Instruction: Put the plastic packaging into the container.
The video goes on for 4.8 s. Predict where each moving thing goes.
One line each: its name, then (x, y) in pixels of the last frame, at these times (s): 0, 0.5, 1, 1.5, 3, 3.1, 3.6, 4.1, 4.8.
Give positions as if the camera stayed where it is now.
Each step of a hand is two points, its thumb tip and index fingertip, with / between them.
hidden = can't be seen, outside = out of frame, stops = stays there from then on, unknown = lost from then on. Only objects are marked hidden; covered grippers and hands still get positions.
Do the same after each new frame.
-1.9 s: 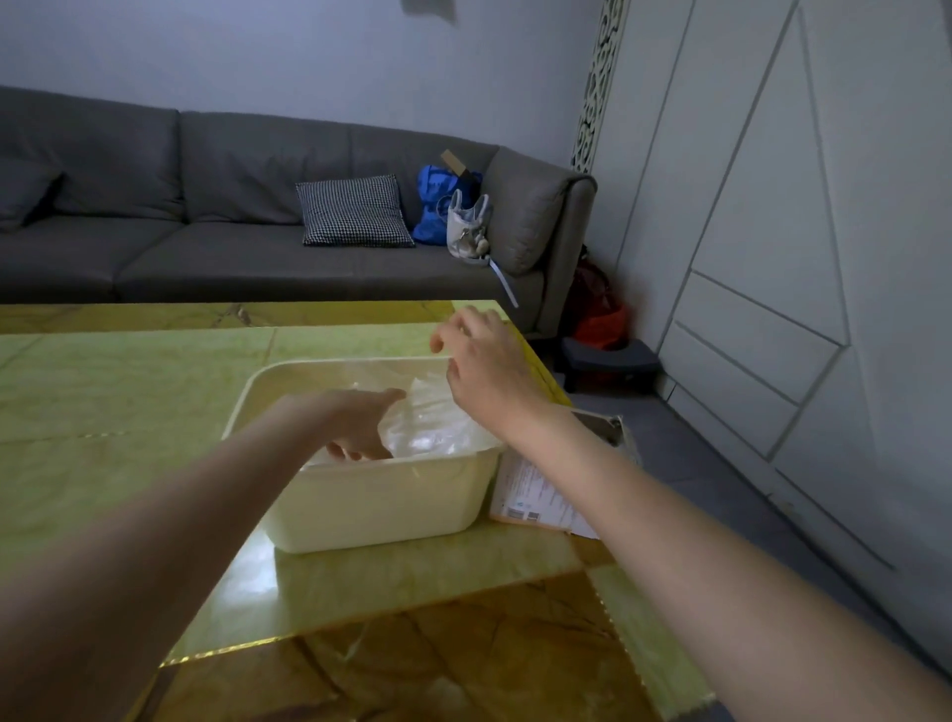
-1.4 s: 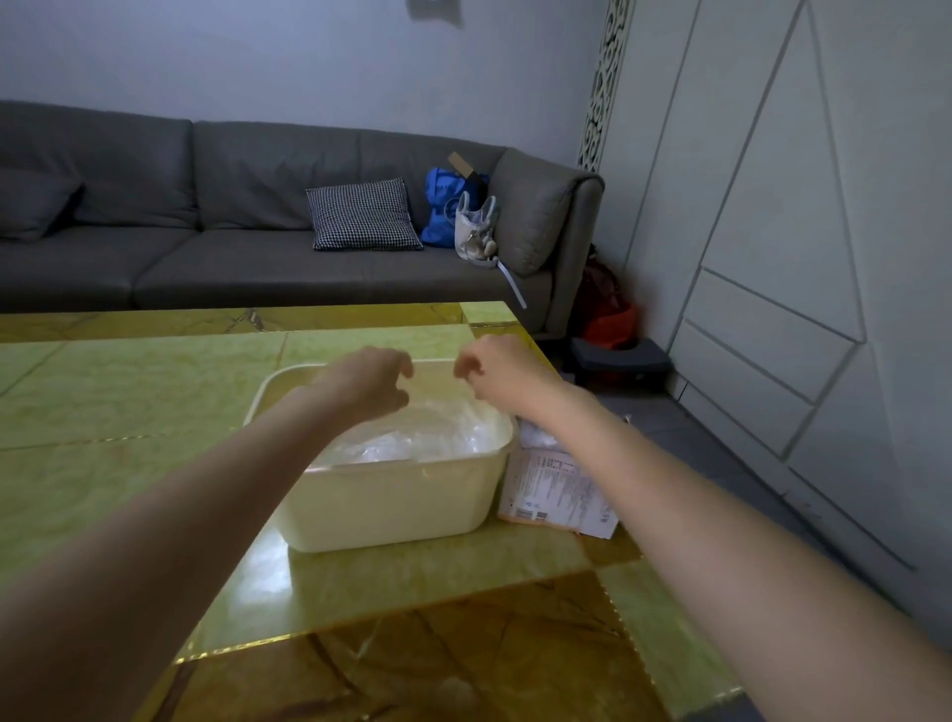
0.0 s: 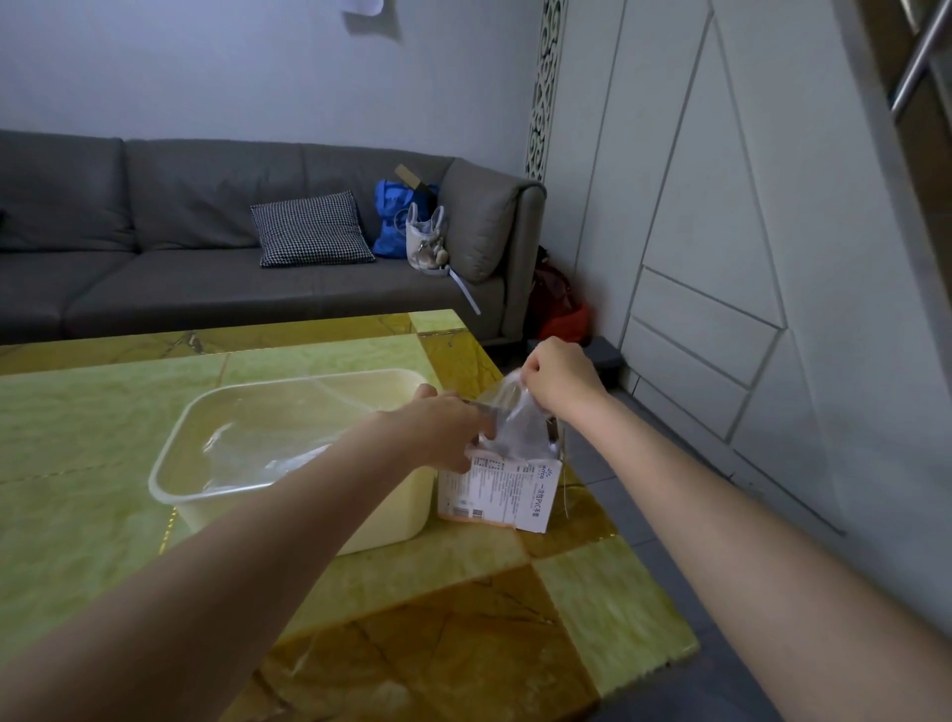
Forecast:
clear plastic glove: (515, 420) (498, 366) (452, 348) (350, 380) hidden hidden hidden hidden hidden
clear plastic glove: hidden hidden hidden hidden hidden hidden (500, 433) (492, 372) (467, 353)
left hand: (476, 457)/(502, 428) (477, 334)/(477, 343) (438, 373)/(435, 388) (232, 329)/(216, 316) (467, 419)/(471, 420) (469, 430)/(468, 429) (470, 442)/(472, 435) (475, 448)/(491, 430) (442, 333)/(437, 345)
right hand: (536, 367)/(526, 381) (491, 298)/(484, 311) (446, 277)/(443, 289) (406, 359)/(404, 374) (482, 442)/(501, 443) (477, 442)/(493, 443) (481, 396)/(503, 424) (524, 319)/(503, 330) (442, 330)/(453, 326)

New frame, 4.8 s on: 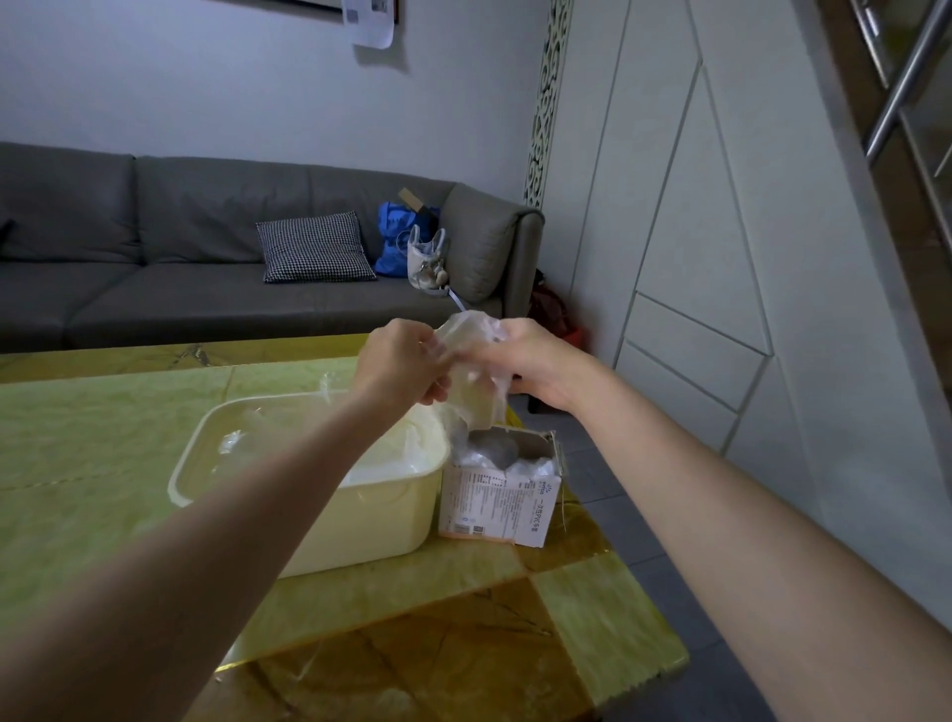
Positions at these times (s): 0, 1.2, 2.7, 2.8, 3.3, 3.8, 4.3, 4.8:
clear plastic glove: (473, 372) (355, 445) hidden hidden hidden hidden hidden hidden
clear plastic glove: hidden hidden (490, 456) (494, 456) (510, 459) (492, 348) (466, 374) (419, 355)
left hand: (450, 353)/(445, 365) (346, 439)/(361, 405) (469, 456)/(472, 451) (473, 458)/(479, 451) (475, 473)/(506, 449) (478, 345)/(467, 340) (438, 328)/(443, 348) (343, 344)/(345, 366)
right hand: (451, 350)/(460, 347) (399, 388)/(399, 374) (497, 424)/(501, 450) (479, 427)/(497, 450) (486, 436)/(514, 450) (529, 349)/(515, 345) (480, 388)/(484, 380) (498, 343)/(482, 364)

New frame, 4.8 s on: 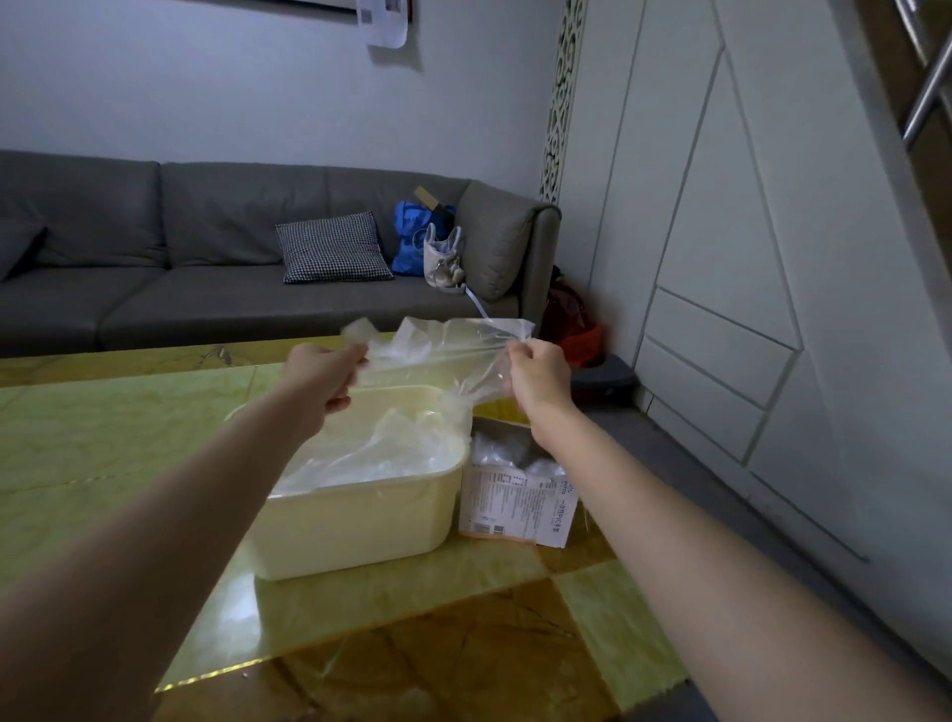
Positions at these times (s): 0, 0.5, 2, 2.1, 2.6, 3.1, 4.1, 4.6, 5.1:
clear plastic glove: (439, 354) (374, 419) hidden hidden hidden hidden hidden hidden hidden
clear plastic glove: hidden hidden (500, 455) (508, 452) (526, 447) (519, 393) (393, 370) (380, 454) (366, 467)
left hand: (363, 344)/(365, 365) (360, 381)/(352, 399) (490, 459)/(496, 452) (491, 456)/(495, 451) (495, 467)/(522, 443) (498, 465)/(512, 444) (357, 340)/(321, 375) (348, 487)/(364, 434) (342, 467)/(351, 455)
right hand: (518, 340)/(502, 362) (437, 364)/(427, 384) (509, 449)/(508, 460) (517, 439)/(518, 457) (532, 418)/(537, 433) (529, 320)/(518, 329) (442, 328)/(423, 330) (428, 405)/(417, 407) (396, 478)/(401, 448)

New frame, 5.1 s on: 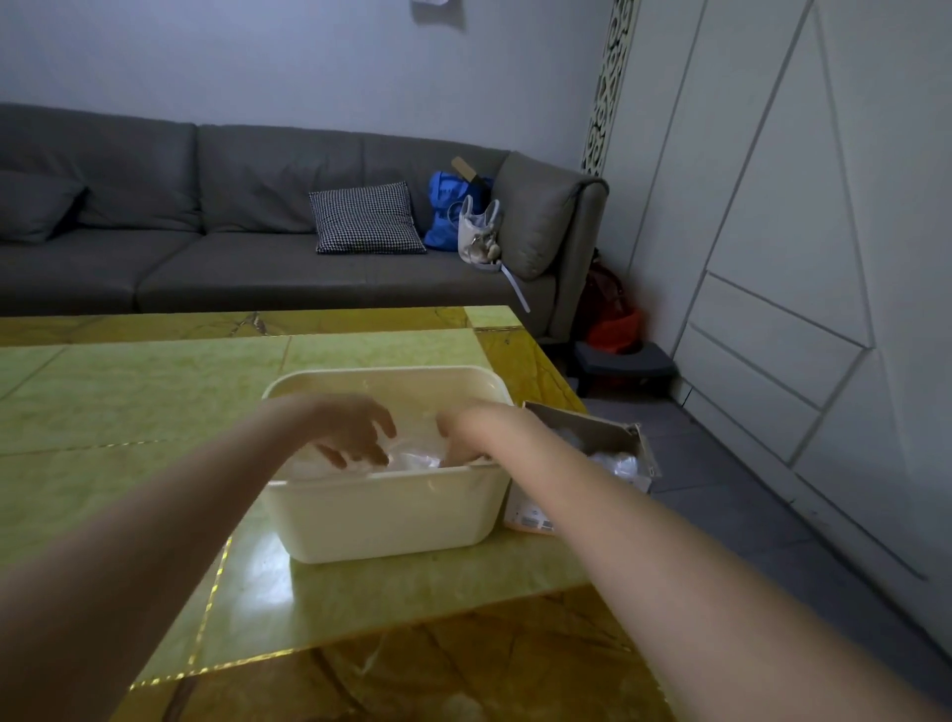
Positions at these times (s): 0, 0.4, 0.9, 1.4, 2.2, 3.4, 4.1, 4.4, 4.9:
clear plastic glove: hidden hidden (570, 451) (588, 436) (584, 348) (512, 368) (435, 335) (433, 418) (402, 449)
left hand: (385, 450)/(393, 437) (526, 410)/(536, 410) (558, 450)/(550, 457) (561, 469)/(580, 441) (576, 375)/(582, 371) (512, 347)/(505, 338) (310, 327)/(299, 356) (419, 442)/(433, 372) (365, 471)/(393, 409)
right hand: (442, 464)/(445, 432) (554, 425)/(571, 429) (580, 432)/(579, 452) (594, 397)/(599, 418) (665, 210)/(657, 226) (529, 323)/(513, 342) (546, 307)/(531, 319) (495, 368)/(483, 361) (454, 464)/(441, 441)

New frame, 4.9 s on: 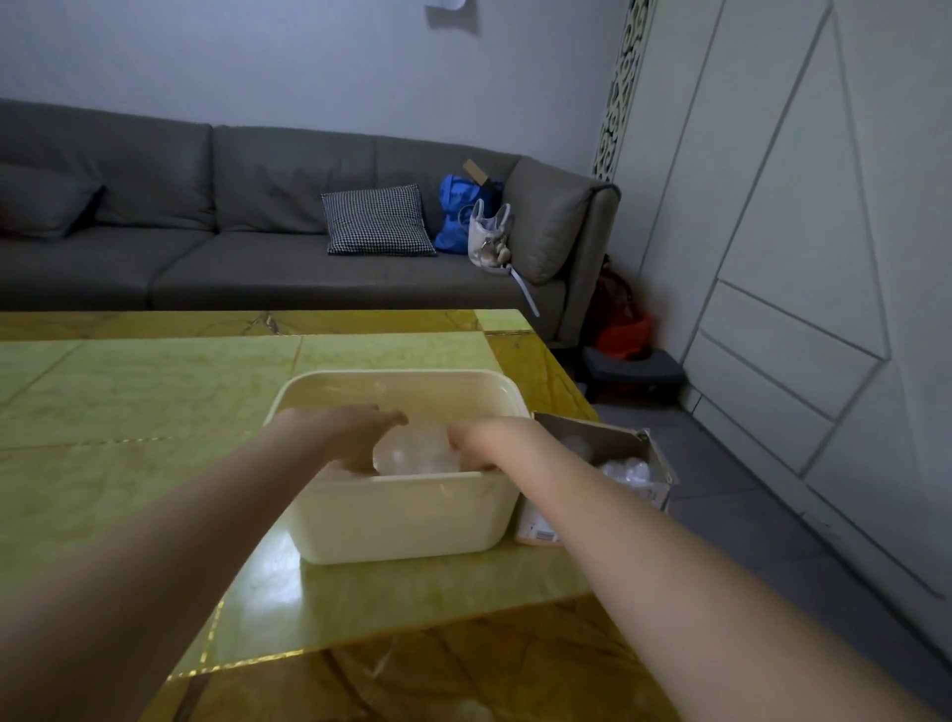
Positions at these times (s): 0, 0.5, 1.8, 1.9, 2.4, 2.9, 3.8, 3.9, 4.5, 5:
clear plastic glove: hidden hidden (617, 369) (611, 363) (578, 324) (442, 353) (430, 447) (430, 447) hidden hidden
left hand: (377, 472)/(404, 411) (509, 394)/(521, 393) (582, 385)/(575, 358) (592, 345)/(541, 305) (560, 308)/(551, 318) (374, 324)/(338, 358) (405, 439)/(409, 410) (429, 381)/(437, 374) (562, 458)/(561, 449) (569, 471)/(579, 461)
right hand: (465, 467)/(452, 444) (562, 418)/(570, 422) (649, 312)/(626, 325) (638, 300)/(625, 311) (584, 316)/(582, 337) (513, 309)/(516, 335) (466, 423)/(460, 413) (509, 374)/(500, 378) (574, 452)/(576, 455) (600, 421)/(598, 435)

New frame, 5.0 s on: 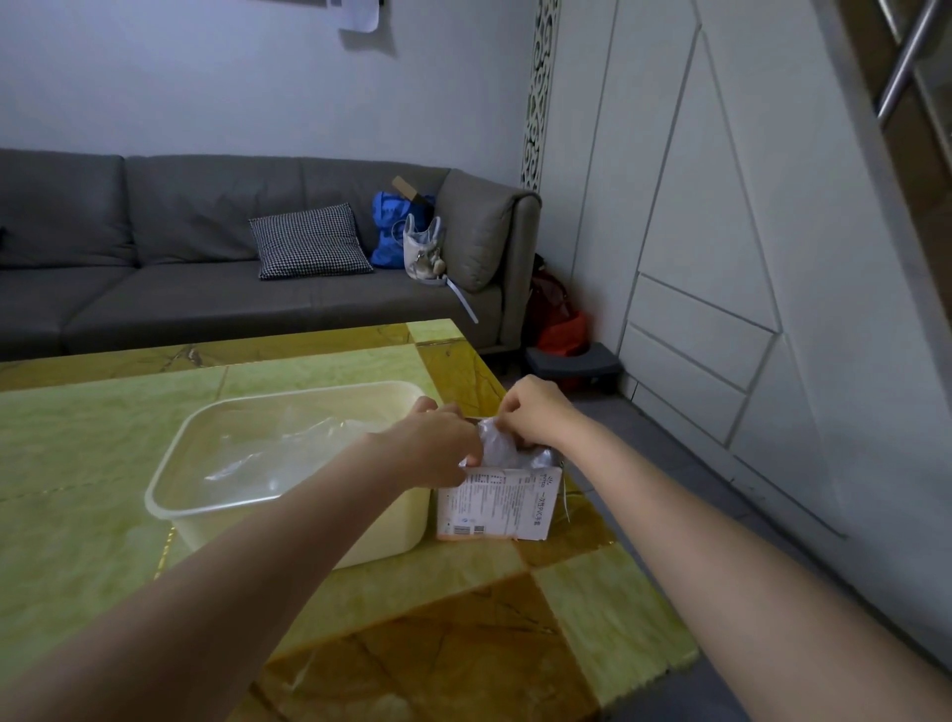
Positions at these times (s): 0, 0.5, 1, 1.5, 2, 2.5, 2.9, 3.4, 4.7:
clear plastic glove: (498, 445) (503, 429) (496, 363) (439, 341) (421, 336) (348, 360) (366, 441) (334, 470) hidden
left hand: (473, 466)/(486, 456) (473, 462)/(488, 448) (510, 332)/(492, 317) (405, 301)/(416, 323) (383, 307)/(374, 346) (205, 328)/(192, 359) (338, 483)/(360, 403) (284, 487)/(314, 426) (467, 460)/(477, 454)
right hand: (502, 417)/(503, 430) (520, 388)/(506, 395) (530, 301)/(509, 280) (445, 291)/(443, 323) (486, 288)/(493, 316) (451, 326)/(447, 320) (405, 390)/(384, 360) (390, 462)/(385, 446) (500, 400)/(511, 421)

